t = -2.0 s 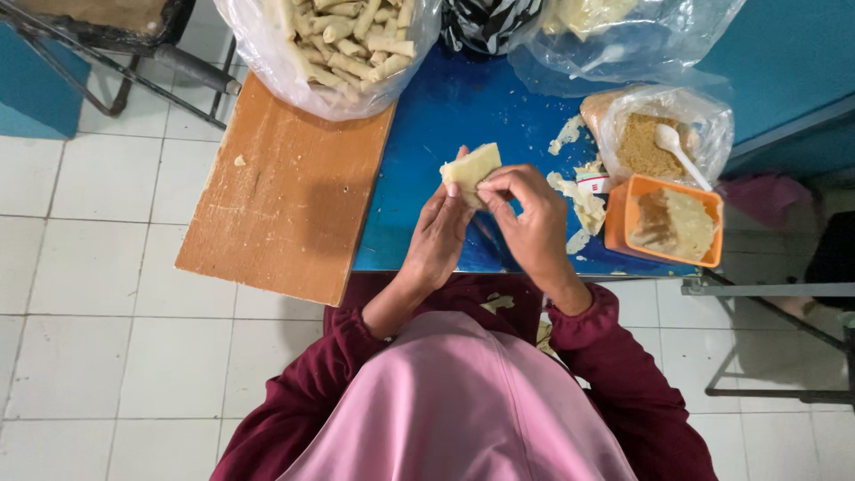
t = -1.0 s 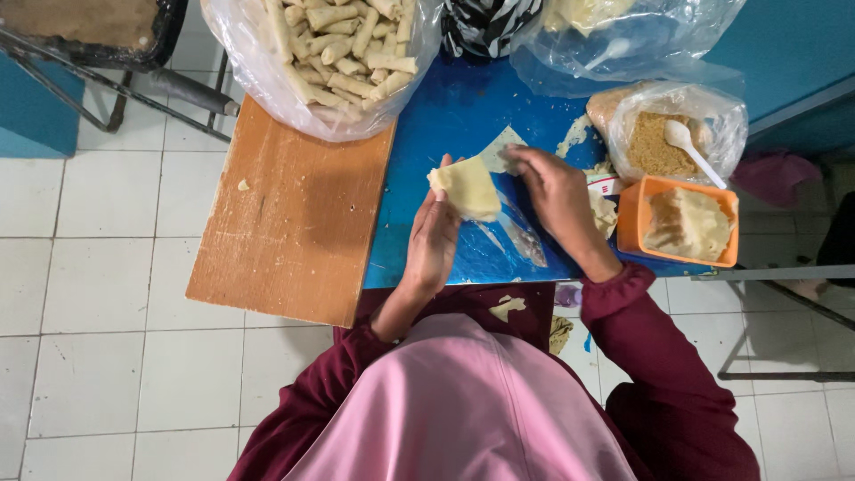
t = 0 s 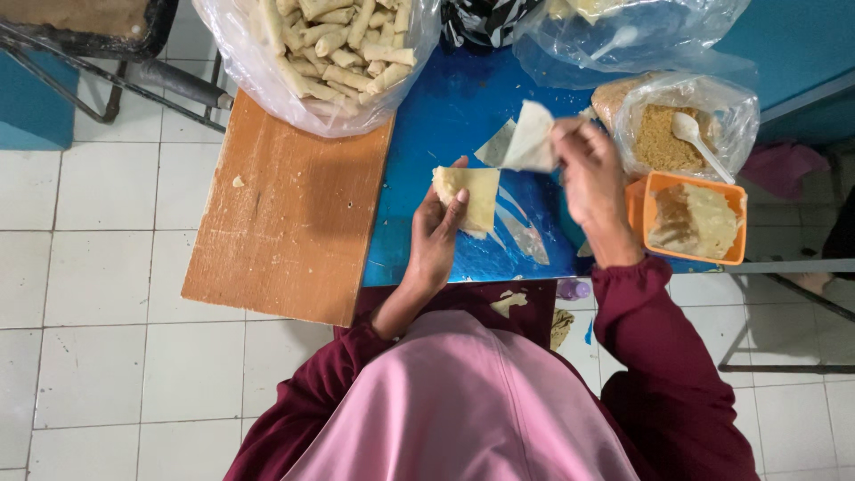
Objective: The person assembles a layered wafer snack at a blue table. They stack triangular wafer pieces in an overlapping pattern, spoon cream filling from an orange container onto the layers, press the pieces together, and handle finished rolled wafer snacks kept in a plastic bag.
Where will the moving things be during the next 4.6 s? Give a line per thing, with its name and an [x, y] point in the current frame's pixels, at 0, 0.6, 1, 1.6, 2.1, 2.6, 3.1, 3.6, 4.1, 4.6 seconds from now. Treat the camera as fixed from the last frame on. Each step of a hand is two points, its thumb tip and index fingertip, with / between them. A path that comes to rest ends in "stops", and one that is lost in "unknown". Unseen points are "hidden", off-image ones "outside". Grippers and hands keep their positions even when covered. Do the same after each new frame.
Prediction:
thin square pastry sheet: [530, 140] [506, 152] [508, 151] [508, 151] hidden hidden hidden hidden hidden hidden
thin square pastry sheet: hidden hidden [473, 178] [539, 118] [507, 160] stops
thin square pastry sheet: hidden hidden hidden hidden hidden hidden hidden hidden [483, 189] [533, 128]
left hand: [464, 193]/[463, 161] [457, 190]/[454, 154] [457, 189]/[472, 163] [451, 187]/[458, 157] [435, 190]/[447, 157] [458, 192]/[471, 162] [491, 210]/[481, 168] [475, 207]/[478, 162] [470, 202]/[476, 167] [444, 195]/[454, 164]
right hand: [549, 140]/[547, 137] [512, 167]/[508, 156] [475, 208]/[481, 188] [544, 136]/[540, 133] [514, 186]/[508, 169] [485, 194]/[487, 189] [495, 193]/[489, 191] [494, 192]/[492, 192] [492, 193]/[496, 190] [540, 140]/[542, 140]

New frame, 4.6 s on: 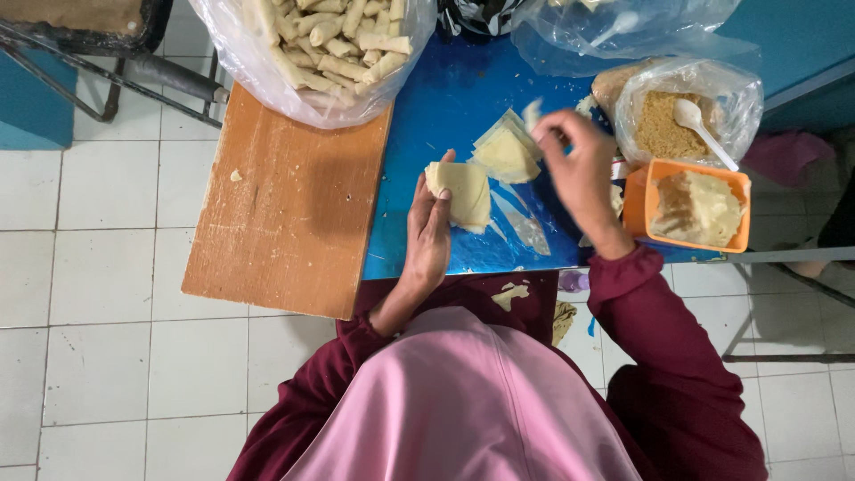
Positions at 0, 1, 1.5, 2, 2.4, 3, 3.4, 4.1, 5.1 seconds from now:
thin square pastry sheet: [533, 119] [508, 153] hidden hidden hidden hidden hidden hidden hidden
thin square pastry sheet: hidden [462, 172] [521, 165] [507, 168] stops
thin square pastry sheet: hidden hidden hidden hidden hidden hidden hidden [482, 185] [540, 145]
left hand: [444, 188]/[454, 156] [445, 188]/[461, 157] [454, 187]/[455, 152] [444, 186]/[438, 152] [445, 185]/[440, 151] [445, 185]/[440, 150] [449, 185]/[446, 151] [465, 191]/[467, 159] [452, 187]/[453, 154]
right hand: [541, 131]/[543, 131] [466, 201]/[472, 185] [547, 153]/[541, 153] [520, 200]/[508, 189] [510, 205]/[501, 196] [516, 184]/[510, 177] [501, 201]/[498, 183] [497, 186]/[492, 187] [551, 140]/[551, 138]

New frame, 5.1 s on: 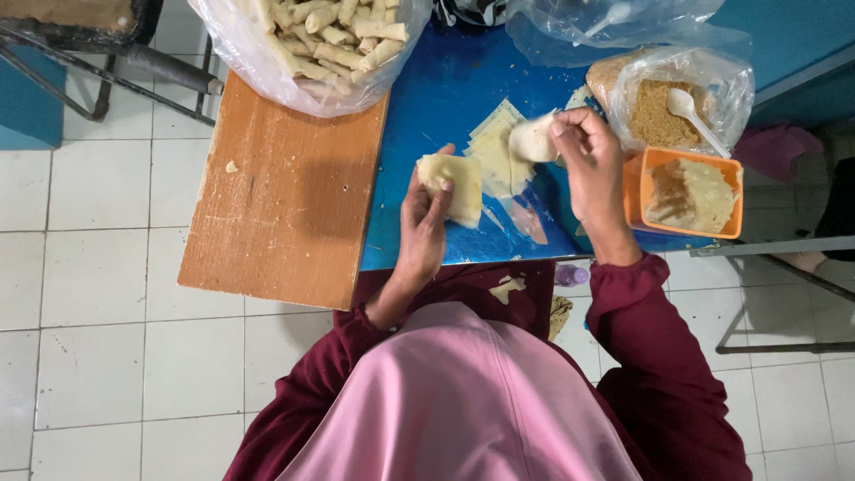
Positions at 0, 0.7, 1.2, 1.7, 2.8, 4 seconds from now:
thin square pastry sheet: [534, 139] [506, 169] [504, 172] [503, 174] hidden hidden
thin square pastry sheet: hidden hidden [472, 168] [538, 145] hidden hidden
thin square pastry sheet: hidden hidden hidden hidden [469, 169] [517, 168]
left hand: [448, 180]/[448, 147] [438, 180]/[443, 145] [460, 188]/[468, 153] [426, 182]/[431, 152] [467, 189]/[469, 156] [445, 181]/[442, 149]
right hand: [546, 133]/[545, 131] [499, 203]/[499, 188] [485, 180]/[489, 175] [536, 161]/[538, 158] [477, 189]/[479, 183] [542, 160]/[543, 158]

